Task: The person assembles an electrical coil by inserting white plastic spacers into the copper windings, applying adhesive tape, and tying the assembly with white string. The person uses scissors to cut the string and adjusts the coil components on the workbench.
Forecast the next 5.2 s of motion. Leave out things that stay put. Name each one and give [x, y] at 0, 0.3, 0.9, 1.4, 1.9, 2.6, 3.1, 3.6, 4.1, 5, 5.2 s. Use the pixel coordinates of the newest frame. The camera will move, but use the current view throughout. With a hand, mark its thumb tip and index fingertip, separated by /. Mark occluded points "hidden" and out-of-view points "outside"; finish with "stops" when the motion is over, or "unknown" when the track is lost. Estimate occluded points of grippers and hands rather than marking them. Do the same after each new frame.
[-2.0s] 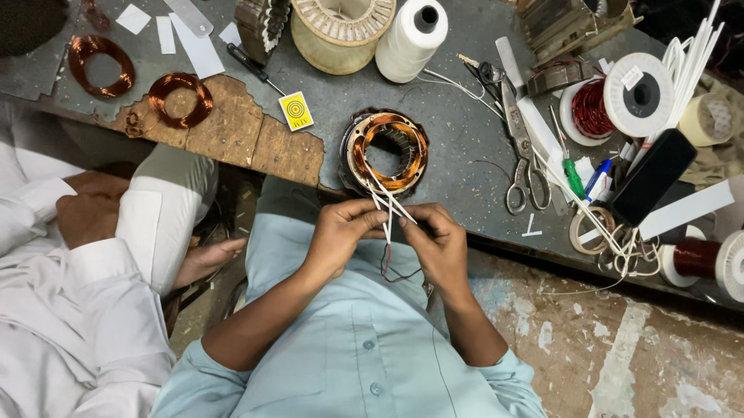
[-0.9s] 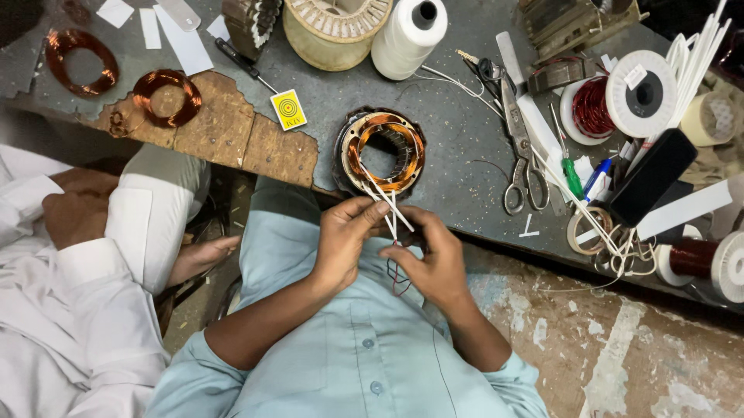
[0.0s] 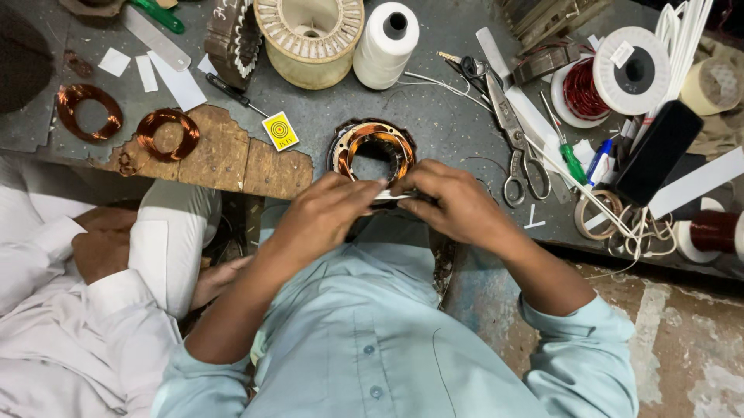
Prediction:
copper-wound stator with sleeved leads: [373, 159] [373, 158] [372, 161] [371, 163] [370, 164] [371, 165] [373, 170] stops
left hand: [365, 208]/[380, 182] [354, 202]/[378, 189] [370, 214]/[379, 201] [374, 214]/[375, 198] [365, 225]/[375, 198] [380, 219]/[379, 196] [372, 223]/[378, 197] [375, 222]/[376, 200] [381, 220]/[377, 201] [379, 235]/[382, 211] [379, 237]/[381, 212]
right hand: [402, 207]/[399, 191] [402, 207]/[395, 192] [418, 208]/[409, 186] [409, 212]/[403, 194] [406, 214]/[398, 197] [434, 207]/[435, 192] [433, 205]/[426, 197] [436, 202]/[434, 199] [441, 208]/[441, 204] [456, 279]/[447, 260] [486, 263]/[472, 267]

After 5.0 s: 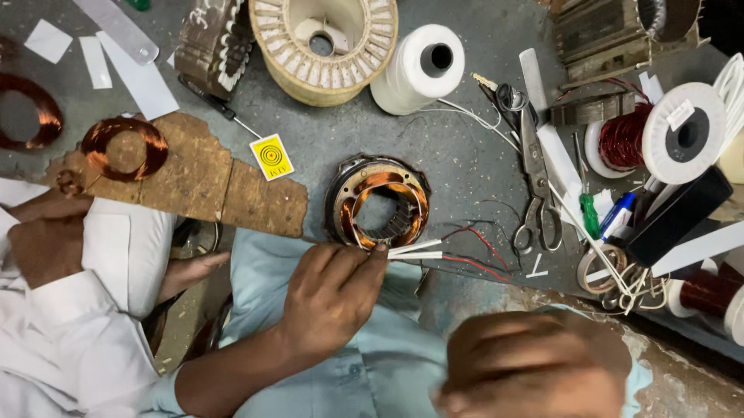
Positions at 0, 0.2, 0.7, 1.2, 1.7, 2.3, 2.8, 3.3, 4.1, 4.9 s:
left hand: [376, 273]/[384, 250] [376, 277]/[383, 252] [384, 272]/[382, 256] [381, 263]/[382, 246] [372, 253]/[375, 244] [386, 235]/[384, 224] [385, 233]/[385, 219] [376, 253]/[390, 240] [377, 251]/[384, 238] [383, 232]/[391, 220]
right hand: outside/[470, 389] [502, 362]/[485, 359] [428, 208]/[418, 199] [424, 272]/[397, 242] [408, 242]/[393, 224] [394, 252]/[395, 245] [387, 261]/[388, 252] [406, 249]/[404, 233] [420, 232]/[422, 215] [399, 252]/[402, 240]

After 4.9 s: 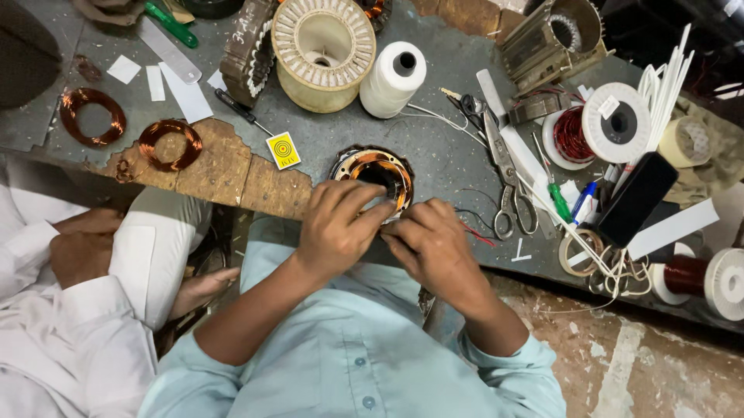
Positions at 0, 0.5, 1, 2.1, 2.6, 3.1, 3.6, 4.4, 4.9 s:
copper-wound stator with sleeved leads: [372, 182] [383, 185] [391, 189] [384, 188] [378, 181] [370, 189] [388, 186] stops
large metal scissors: [506, 173] [506, 173] [506, 181] [479, 260] [520, 221] stops
left hand: [377, 219]/[383, 205] [369, 228]/[375, 219] [386, 221]/[376, 202] [364, 228]/[361, 202] [367, 234]/[362, 200] [335, 151]/[338, 141] [327, 201]/[323, 176] [158, 193]/[144, 176] [298, 228]/[296, 215]
right hand: [392, 237]/[394, 225] [401, 245]/[404, 234] [506, 219]/[517, 203] [462, 303]/[467, 280] [492, 283]/[496, 271] [396, 225]/[391, 212] [440, 177]/[448, 152] [352, 118]/[339, 40] [450, 134]/[462, 91]

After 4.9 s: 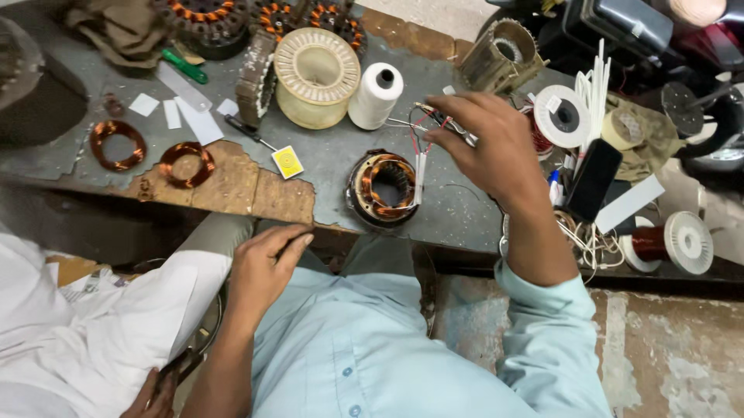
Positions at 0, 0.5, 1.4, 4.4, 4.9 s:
left hand: [304, 238]/[301, 226] [396, 176]/[401, 163] [318, 108]/[300, 61] [176, 404]/[188, 362] outside/[176, 376]
right hand: [428, 136]/[434, 101] [449, 181]/[452, 172] [371, 113]/[359, 64] unknown

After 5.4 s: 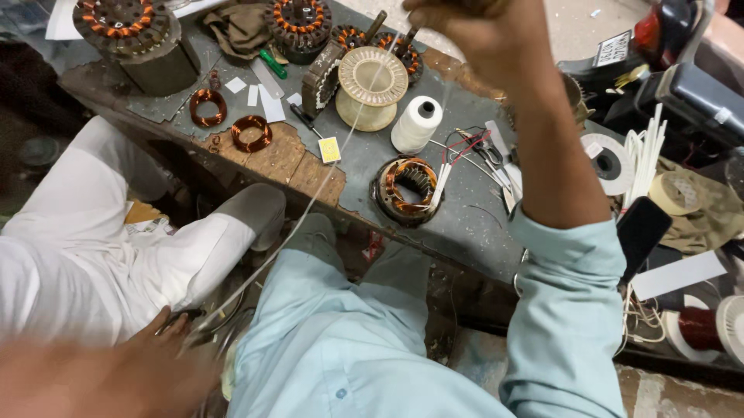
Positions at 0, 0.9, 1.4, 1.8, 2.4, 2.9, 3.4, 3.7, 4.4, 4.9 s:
large metal scissors: [517, 247] [520, 290] [371, 186] [363, 161] [507, 264] [529, 238] stops
length of white string: [320, 192] [295, 155] [325, 208] [278, 263] [276, 247] [292, 244] [304, 243] [310, 242] [301, 240] [304, 239]
left hand: [183, 323]/[187, 289] [321, 78]/[321, 76] [343, 118]/[337, 107] [355, 138]/[364, 132] [235, 241]/[261, 244] [418, 286]/[430, 280] [388, 268]/[405, 249] [399, 280]/[399, 277] [394, 261]/[397, 255] [406, 262]/[409, 252]
right hand: [424, 18]/[416, 6] [515, 333]/[531, 314] [405, 252]/[360, 238] [426, 213]/[348, 213] [485, 298]/[489, 278] [418, 309]/[408, 263] [411, 267]/[411, 259] [413, 268]/[414, 261] [412, 265]/[407, 265] [411, 275]/[410, 274]

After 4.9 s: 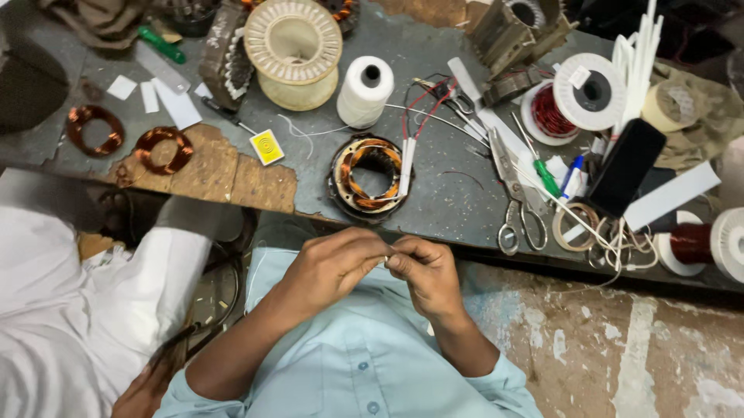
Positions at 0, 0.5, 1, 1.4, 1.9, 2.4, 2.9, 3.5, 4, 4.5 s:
length of white string: [262, 255] [297, 254] [286, 270] [417, 285] [334, 251] [288, 248] [258, 257] [271, 244] [411, 235] [414, 235]
short thin copper wire: [465, 174] [465, 174] [465, 174] [465, 174] [479, 227] [413, 251] [379, 245] [386, 239] [447, 196] [392, 176]
left hand: [381, 257]/[382, 247] [397, 260]/[403, 245] [408, 281]/[419, 268] [464, 206]/[460, 199] [476, 233]/[469, 221] [405, 254]/[401, 244] [372, 241]/[372, 231] [381, 249]/[376, 240] [375, 222]/[374, 200] [343, 231]/[337, 182]
right hand: [391, 259]/[391, 257] [410, 259]/[411, 252] [433, 274]/[435, 281] [466, 276]/[461, 273] [469, 254]/[465, 247] [415, 251]/[413, 241] [386, 255]/[384, 252] [395, 250]/[394, 240] [474, 203]/[477, 194] [408, 188]/[404, 177]

